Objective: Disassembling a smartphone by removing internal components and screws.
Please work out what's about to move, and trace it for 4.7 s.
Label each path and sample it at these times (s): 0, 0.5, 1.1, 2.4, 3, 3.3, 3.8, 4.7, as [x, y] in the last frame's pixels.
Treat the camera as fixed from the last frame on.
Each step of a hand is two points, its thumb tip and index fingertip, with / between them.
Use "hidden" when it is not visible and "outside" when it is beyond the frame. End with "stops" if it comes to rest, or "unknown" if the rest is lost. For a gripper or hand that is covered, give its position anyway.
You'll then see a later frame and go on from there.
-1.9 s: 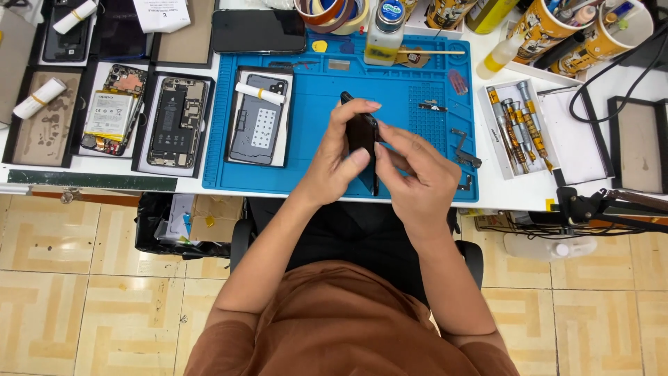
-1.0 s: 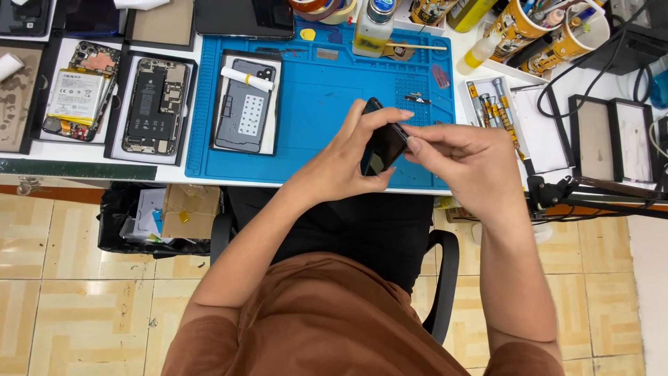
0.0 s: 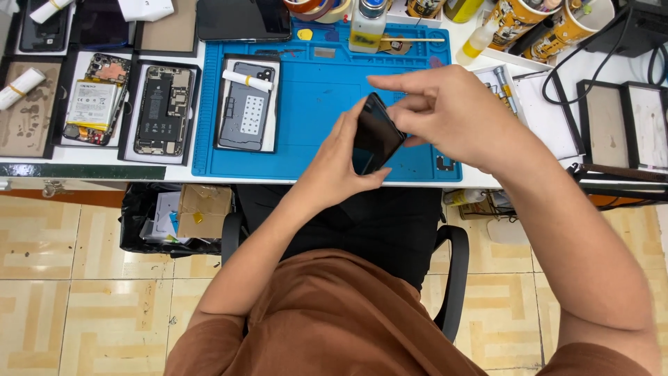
smartphone: [377, 135] [382, 133] [361, 141] [336, 113] [344, 115] [351, 127] [362, 131] [330, 112]
left hand: [390, 169]/[369, 96] [365, 161]/[385, 102] [348, 102]/[374, 102] [367, 155]/[340, 65] [373, 158]/[344, 65] [380, 159]/[356, 75] [383, 167]/[349, 89] [347, 151]/[321, 86]
right hand: [390, 115]/[365, 85] [406, 118]/[398, 105] [384, 137]/[382, 132] [344, 122]/[360, 80] [349, 95]/[345, 88] [357, 94]/[365, 95] [372, 105]/[355, 79] [341, 142]/[343, 67]

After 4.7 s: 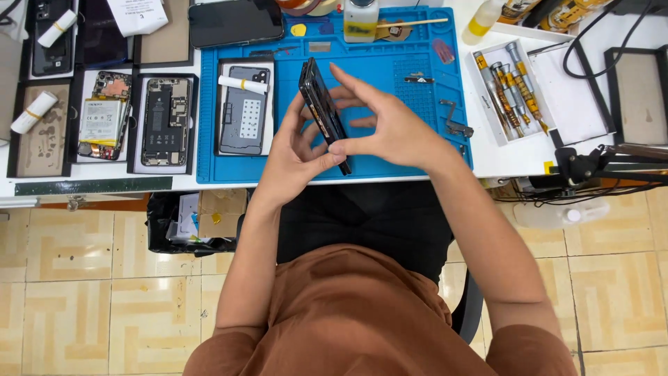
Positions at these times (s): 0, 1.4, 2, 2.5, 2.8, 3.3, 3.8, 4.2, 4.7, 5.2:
smartphone: [323, 113] [356, 115] [351, 110] [350, 111] [344, 113] stops
black phone back frame with orange flex cables: [331, 113] [236, 108] stops
left hand: [341, 153]/[310, 86] [356, 139]/[336, 90] [347, 129]/[336, 90] [353, 128]/[343, 87] [341, 127]/[318, 92] [339, 127]/[328, 100] [347, 146]/[333, 123] [343, 145]/[329, 125] [340, 144]/[326, 124] [337, 142]/[324, 124]
right hand: [332, 146]/[330, 66] [221, 115]/[245, 93] [341, 90]/[340, 88] [350, 90]/[358, 88] [388, 133]/[387, 134] [375, 147]/[376, 141] [363, 135]/[355, 133] [354, 138]/[350, 136] [345, 140]/[344, 135] [340, 139]/[340, 138]

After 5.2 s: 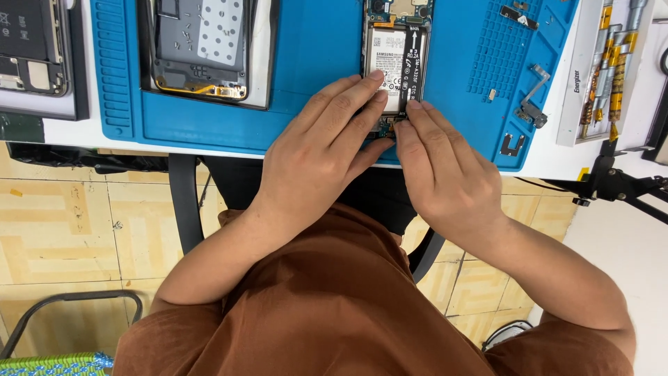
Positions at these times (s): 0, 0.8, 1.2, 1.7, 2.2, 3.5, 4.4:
left hand: [391, 127]/[384, 94] [375, 133]/[384, 119] [369, 137]/[383, 120] [362, 134]/[380, 117] [369, 126]/[385, 118] [405, 105]/[419, 114] [414, 106]/[420, 115]
right hand: [402, 126]/[402, 125] [401, 131]/[401, 124] [402, 129]/[399, 125] [404, 123]/[399, 124] [424, 134]/[429, 132] [418, 150]/[421, 132] [419, 149]/[420, 133]

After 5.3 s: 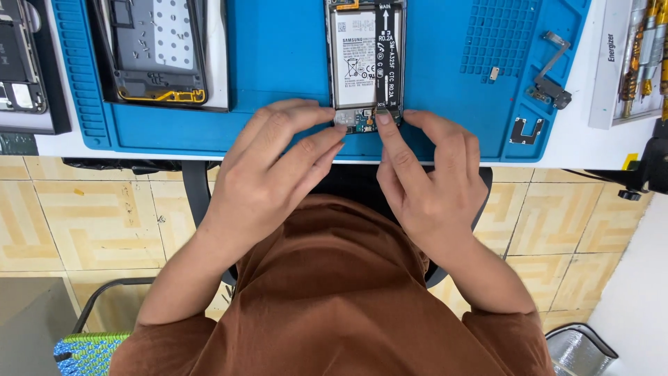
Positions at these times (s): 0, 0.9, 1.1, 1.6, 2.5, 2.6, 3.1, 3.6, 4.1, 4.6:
left hand: [343, 144]/[341, 127] [334, 135]/[344, 117] [334, 136]/[343, 117] [330, 133]/[338, 117] [324, 129]/[330, 117] [322, 130]/[329, 118] [321, 137]/[330, 122] [344, 137]/[337, 119] [389, 125]/[384, 114] [395, 127]/[390, 119]
right hand: [396, 135]/[383, 115] [371, 145]/[376, 115] [380, 150]/[381, 120] [367, 119]/[365, 114] [365, 111]/[369, 114] [361, 113]/[369, 114] [354, 119]/[359, 126] [400, 123]/[410, 125] [422, 139]/[427, 142] [434, 118]/[423, 118]

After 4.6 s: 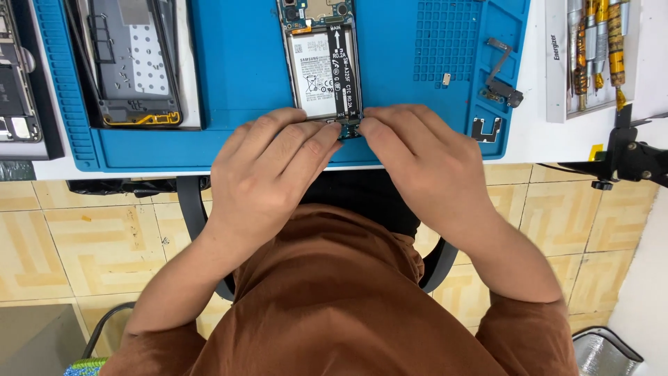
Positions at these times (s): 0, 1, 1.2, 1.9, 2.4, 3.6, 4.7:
metal tweezers: hidden [599, 61] [599, 62] [595, 51] [595, 59] outside [380, 154]
left hand: [339, 133]/[334, 126] [354, 153]/[359, 145] [355, 155]/[359, 145] [360, 156]/[360, 136] [350, 149]/[347, 129] [340, 137]/[357, 135] [326, 127]/[332, 135]
right hand: [382, 123]/[369, 123] [619, 101]/[623, 95] [602, 101]/[607, 93] [591, 99]/[599, 83] [623, 87]/[638, 74] outside/[655, 36] [377, 164]/[379, 145]

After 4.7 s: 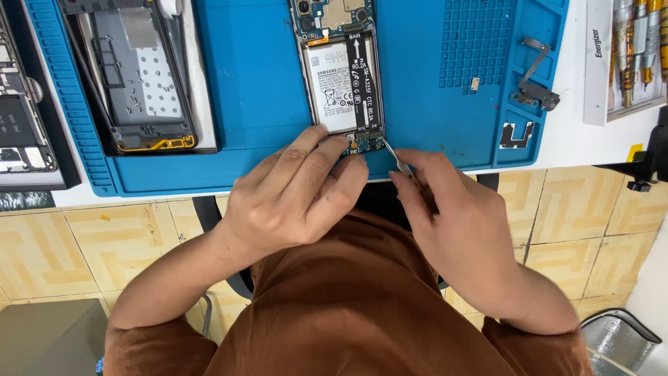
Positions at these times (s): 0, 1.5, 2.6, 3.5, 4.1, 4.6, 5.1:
smartphone: [339, 69] [339, 69] [339, 69] [339, 69] [339, 55] [336, 68] [341, 67]
left hand: [349, 151]/[357, 161] [369, 162]/[376, 175] [383, 168]/[388, 154] [382, 166]/[386, 156] [385, 149]/[391, 141] [345, 158]/[341, 177] [290, 135]/[322, 155]
right hand: [401, 179]/[402, 159] [629, 52]/[660, 38] [398, 156]/[418, 147] [402, 155]/[420, 149] [411, 166]/[424, 153] unknown

